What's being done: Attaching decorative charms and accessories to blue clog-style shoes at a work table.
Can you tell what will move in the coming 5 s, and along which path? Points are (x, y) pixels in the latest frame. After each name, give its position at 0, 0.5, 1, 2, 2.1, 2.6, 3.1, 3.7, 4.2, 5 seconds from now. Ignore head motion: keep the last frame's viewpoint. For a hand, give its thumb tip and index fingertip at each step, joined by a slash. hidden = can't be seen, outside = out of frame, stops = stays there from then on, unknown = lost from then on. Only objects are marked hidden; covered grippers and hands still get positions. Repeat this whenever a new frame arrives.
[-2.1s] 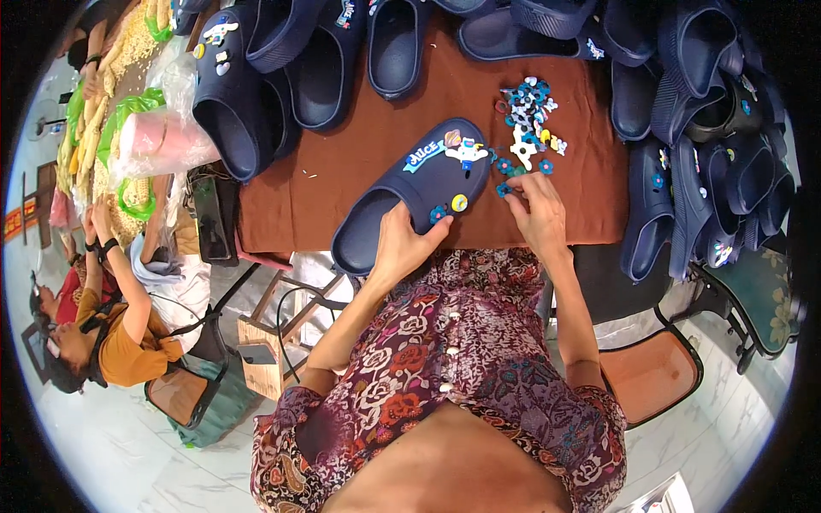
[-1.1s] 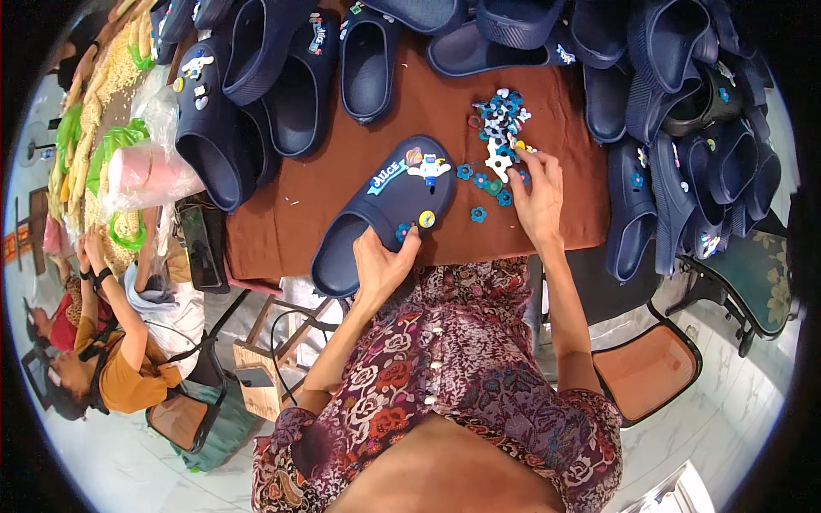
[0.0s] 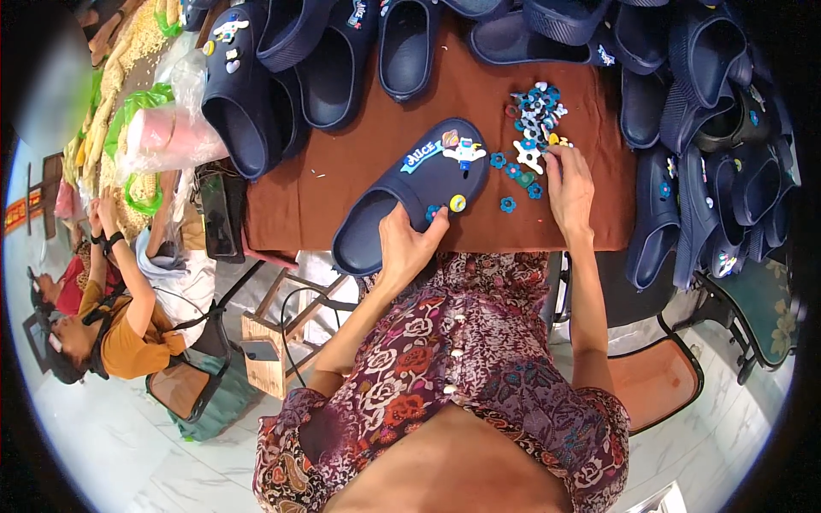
left hand: (441, 209)/(430, 199) (441, 217)/(434, 203) (437, 218)/(432, 204) (438, 218)/(439, 214) (438, 217)/(438, 211) (439, 221)/(438, 198) (439, 209)/(431, 199) (447, 207)/(436, 198) stops
right hand: (550, 158)/(553, 150) (466, 210)/(457, 198) (457, 212)/(456, 202) (450, 208)/(456, 199) (450, 209)/(454, 199) (455, 201)/(454, 193) (473, 202)/(472, 195) (488, 193)/(488, 182) (476, 177)/(483, 175) (472, 173)/(482, 174)

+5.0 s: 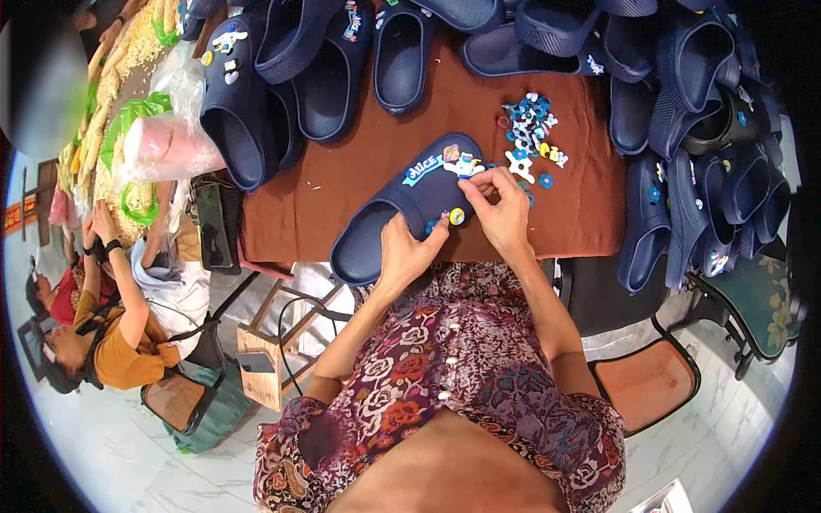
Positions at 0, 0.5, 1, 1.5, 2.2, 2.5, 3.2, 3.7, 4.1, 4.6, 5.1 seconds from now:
navy clog with Alice charm: (408, 206) (408, 207) (407, 209) (403, 212) (299, 114) (228, 11) outside (221, 12) stops
navy clog with heart and star charms: hidden hidden outside outside outside outside outside outside outside outside (375, 65)
small pink charm: (444, 215) (444, 215) (444, 215) (444, 215) (330, 98) outside outside stops
left hand: (444, 220)/(432, 210) (445, 220)/(433, 211) (422, 201)/(431, 195) (445, 238)/(440, 206) (323, 145)/(324, 95) outside outside (466, 38)/(468, 42) (463, 21)/(472, 34) (429, 4)/(439, 25) (372, 153)/(374, 124)
right hand: (465, 184)/(475, 185) (481, 185)/(483, 177) (468, 186)/(481, 168) (454, 180)/(446, 167) (496, 177)/(496, 166) (466, 195)/(462, 188) (453, 201)/(448, 195) (474, 194)/(469, 188) (475, 190)/(471, 186) (472, 195)/(468, 189) (470, 195)/(466, 187)

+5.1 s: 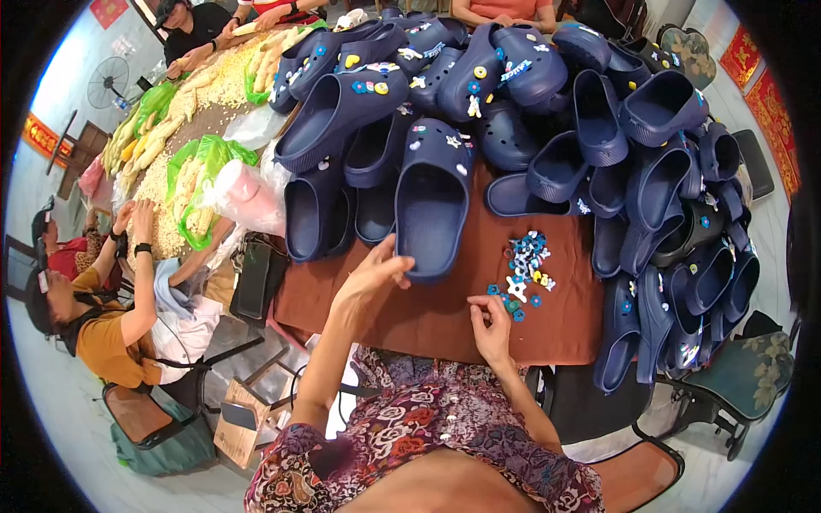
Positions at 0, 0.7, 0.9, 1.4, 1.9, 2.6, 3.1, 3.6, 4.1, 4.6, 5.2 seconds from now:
navy clog with heart and star charms: (434, 199) (434, 292) (438, 302) (441, 303) (447, 301) stops
left hand: (410, 260)/(413, 240) (394, 363)/(394, 332) (396, 370)/(396, 343) (393, 338)/(390, 326) (439, 339)/(439, 319) (440, 316)/(443, 303) (440, 316)/(441, 302) (440, 316)/(442, 303) (445, 312)/(447, 301) (449, 314)/(452, 305) (448, 316)/(454, 303)
right hand: (474, 306)/(472, 300) (451, 325)/(473, 289) (454, 335)/(470, 301) (447, 344)/(460, 311) (515, 311)/(525, 295) (517, 298)/(519, 286) (523, 283)/(520, 272) (512, 280)/(517, 268) (508, 285)/(514, 280) (475, 308)/(475, 300) (473, 307)/(472, 296)

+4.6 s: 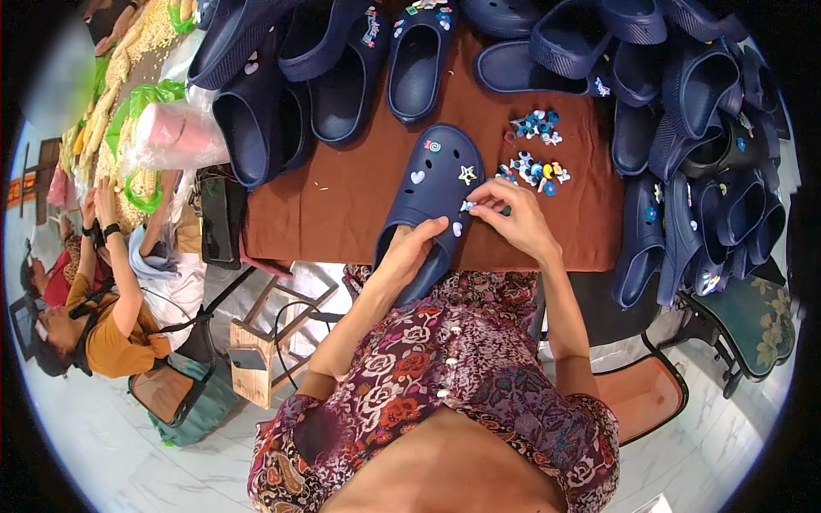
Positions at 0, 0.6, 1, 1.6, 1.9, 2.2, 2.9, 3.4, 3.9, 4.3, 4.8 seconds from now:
large white bunny charm: (521, 190) (521, 190) (521, 190) (521, 190) (507, 188) (511, 192) (469, 161) (447, 156) stops
left hand: (443, 219)/(447, 205) (443, 221)/(449, 203) (442, 224)/(448, 202) (423, 207)/(436, 188) (417, 203)/(435, 178) (414, 203)/(434, 173) (414, 210)/(436, 170) unknown
right hand: (476, 209)/(474, 199) (473, 207)/(471, 194) (467, 204)/(471, 196) (523, 186)/(518, 177) (511, 194)/(515, 186) (505, 196)/(514, 183) (484, 152)/(480, 147) (461, 150)/(462, 144) (457, 150)/(462, 146) (458, 147)/(462, 144) (451, 146)/(454, 138)

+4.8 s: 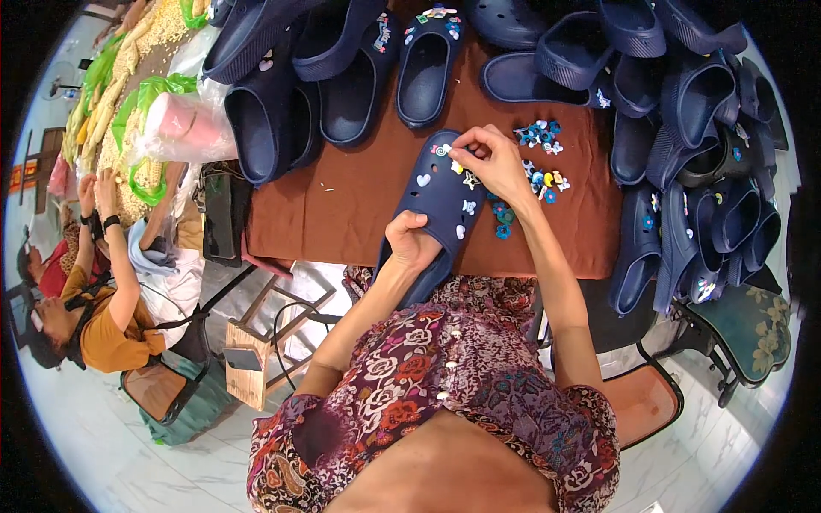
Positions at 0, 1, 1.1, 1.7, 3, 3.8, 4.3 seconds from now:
large white bunny charm: (454, 159) hidden hidden (461, 160) (489, 168) (491, 175) (481, 179)
blue flower charm: (493, 192) (493, 192) (493, 192) (493, 192) (466, 204) (437, 204) hidden
right hand: (456, 152)/(459, 144) (448, 157)/(442, 148) (448, 157)/(442, 148) (515, 165)/(511, 157) (477, 200)/(469, 192) (445, 206)/(447, 198) (447, 217)/(432, 194)

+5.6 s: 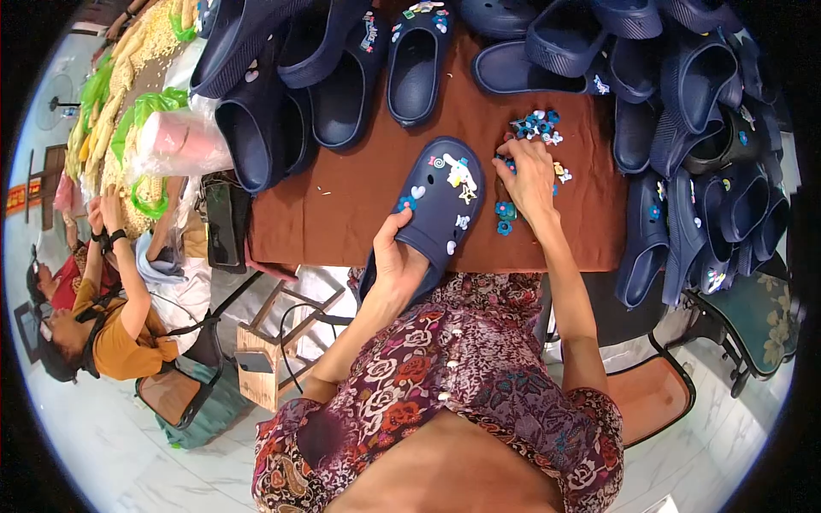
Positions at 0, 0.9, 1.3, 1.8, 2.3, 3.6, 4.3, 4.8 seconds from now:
pale butterfly charm: (462, 222) (468, 227) (471, 229) (477, 229) (478, 229) (477, 227) stops
large white bunny charm: (459, 172) (462, 167) (468, 170) (476, 174) (484, 179) (485, 176) (477, 169) (474, 175)
blue flower charm: (407, 204) (414, 211) (423, 216) (431, 218) (434, 217) (433, 211) (424, 199) (419, 199)
small pink and white number charm: hidden (439, 194) (449, 194) (452, 188) (457, 187) (457, 184) (448, 175) (444, 175)
left hand: (408, 208)/(423, 192) (424, 224)/(439, 199) (434, 233)/(445, 205) (445, 236)/(450, 209) (450, 241)/(456, 214) (448, 234)/(456, 205) (435, 218)/(449, 196) (456, 245)/(453, 229)
right hand: (500, 162)/(505, 153) (444, 195)/(445, 188) (454, 192)/(454, 185) (453, 189)/(457, 177) (460, 185)/(483, 160) (457, 186)/(481, 139) (468, 181)/(487, 146) (474, 227)/(497, 189)

